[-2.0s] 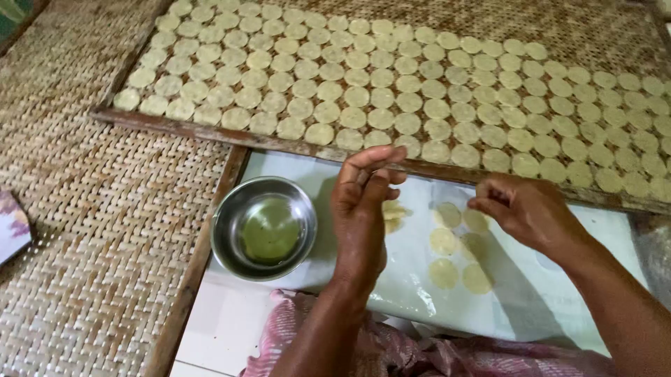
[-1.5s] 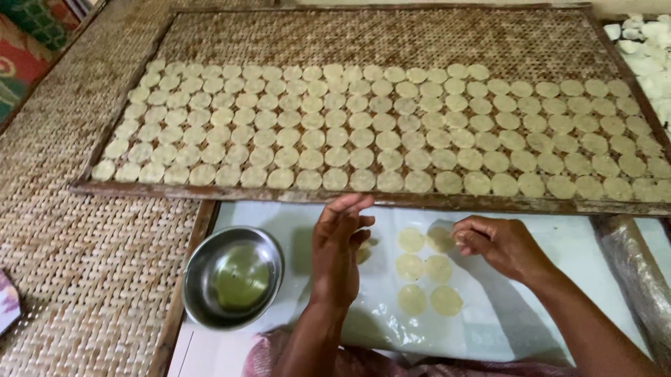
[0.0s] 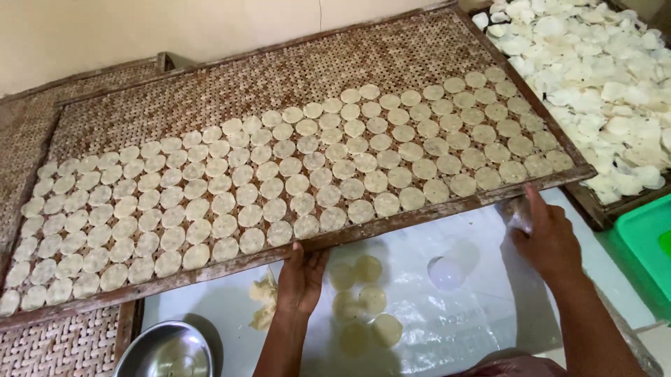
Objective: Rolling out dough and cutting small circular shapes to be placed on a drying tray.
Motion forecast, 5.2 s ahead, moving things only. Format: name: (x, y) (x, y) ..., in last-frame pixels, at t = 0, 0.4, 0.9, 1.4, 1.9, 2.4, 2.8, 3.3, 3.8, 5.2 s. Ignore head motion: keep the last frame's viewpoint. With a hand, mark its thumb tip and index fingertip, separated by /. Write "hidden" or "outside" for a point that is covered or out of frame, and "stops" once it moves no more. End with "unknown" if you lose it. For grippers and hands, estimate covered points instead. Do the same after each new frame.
woven bamboo drying tray: (295, 141) (296, 141) (295, 142) (296, 142) (295, 142) (292, 137) (293, 138) (296, 140) (296, 138) (296, 158)
plastic-wrapped rolling pin: (582, 288) (577, 288) (546, 280) (576, 270) (564, 269) stops
right hand: (518, 236)/(529, 185) (507, 234)/(525, 187) (492, 241)/(503, 182) (504, 240)/(488, 192) (566, 190)/(570, 183) (554, 175)/(549, 179) (551, 184)/(547, 183) (542, 190)/(534, 190) (541, 188)/(535, 187) (610, 256)/(633, 226)

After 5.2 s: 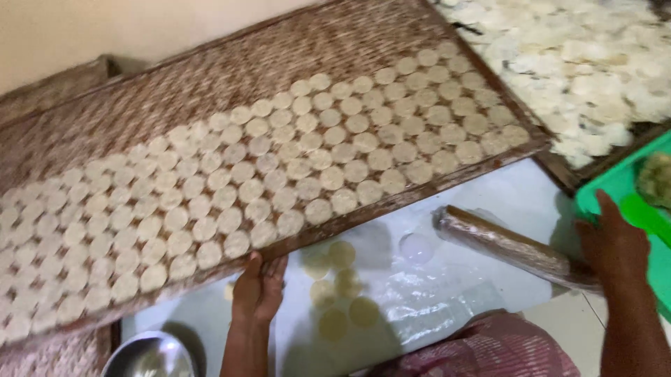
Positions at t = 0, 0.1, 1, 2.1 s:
woven bamboo drying tray: (253, 160) (250, 163) (223, 153) (223, 153)
left hand: (254, 256)/(263, 251) (256, 260)/(261, 261) (241, 277)/(245, 257) (251, 278)/(247, 259)
right hand: (580, 228)/(602, 195) (578, 219)/(606, 191) (340, 266)/(344, 255) (337, 270)/(341, 261)

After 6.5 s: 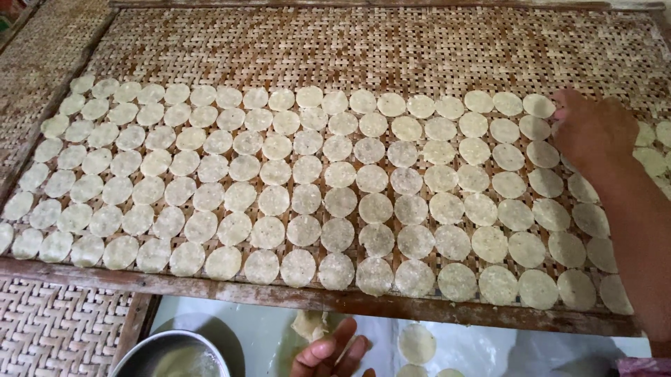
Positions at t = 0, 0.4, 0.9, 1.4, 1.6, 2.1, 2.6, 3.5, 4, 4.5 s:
small dough disc: (539, 106) (526, 112) stops
small dough disc: (451, 374) (451, 374) (451, 374) (451, 374) (451, 374) (451, 374) outside (447, 363) (440, 349) outside
left hand: (324, 353)/(333, 333) (315, 361)/(313, 327) (311, 344)/(307, 320) (311, 346)/(305, 321) (318, 347)/(312, 321) (325, 353)/(319, 324) (334, 351)/(332, 321) (410, 363)/(421, 340) (393, 371)/(410, 326) outside/(451, 362)
right hand: (566, 126)/(566, 105) (573, 141)/(571, 131) (454, 363)/(456, 347) outside outside outside/(443, 359) outside/(449, 375) outside outside outside/(498, 328)

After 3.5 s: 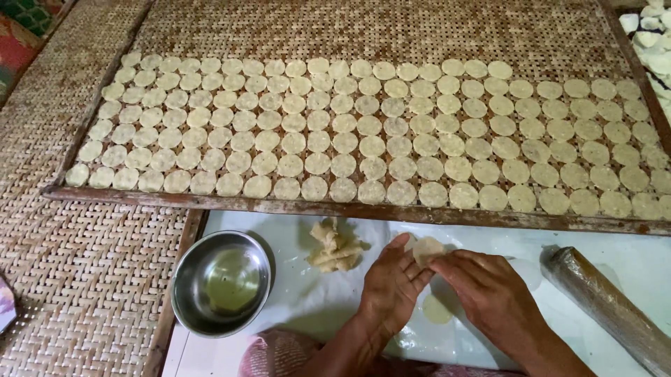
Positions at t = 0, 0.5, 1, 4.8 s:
small dough disc: (428, 251) (419, 234) (439, 258) (509, 46)
left hand: (398, 245)/(408, 237) (383, 237)/(398, 218) (407, 246)/(427, 237) (367, 252)/(364, 236)
right hand: (453, 288)/(431, 262) (460, 281)/(438, 251) (463, 257)/(464, 217) (539, 78)/(539, 52)

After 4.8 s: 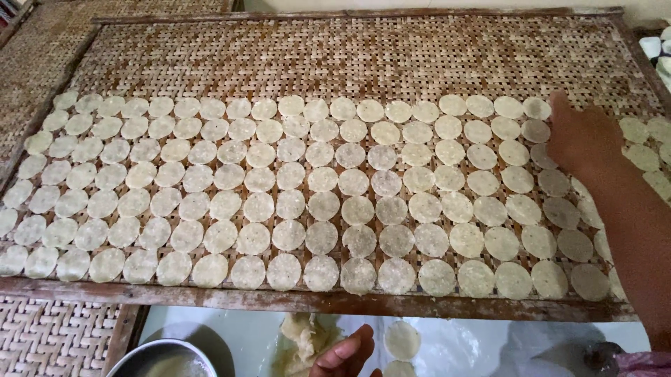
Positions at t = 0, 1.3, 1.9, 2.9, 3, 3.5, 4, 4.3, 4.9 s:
small dough disc: (537, 108) (533, 129) stops
left hand: (359, 376)/(355, 348) outside/(306, 343) outside/(312, 348) outside/(320, 355) outside/(319, 354) outside/(328, 346) outside/(334, 348) outside/(350, 349) outside
right hand: (564, 136)/(561, 106) outside outside outside outside outside outside outside outside

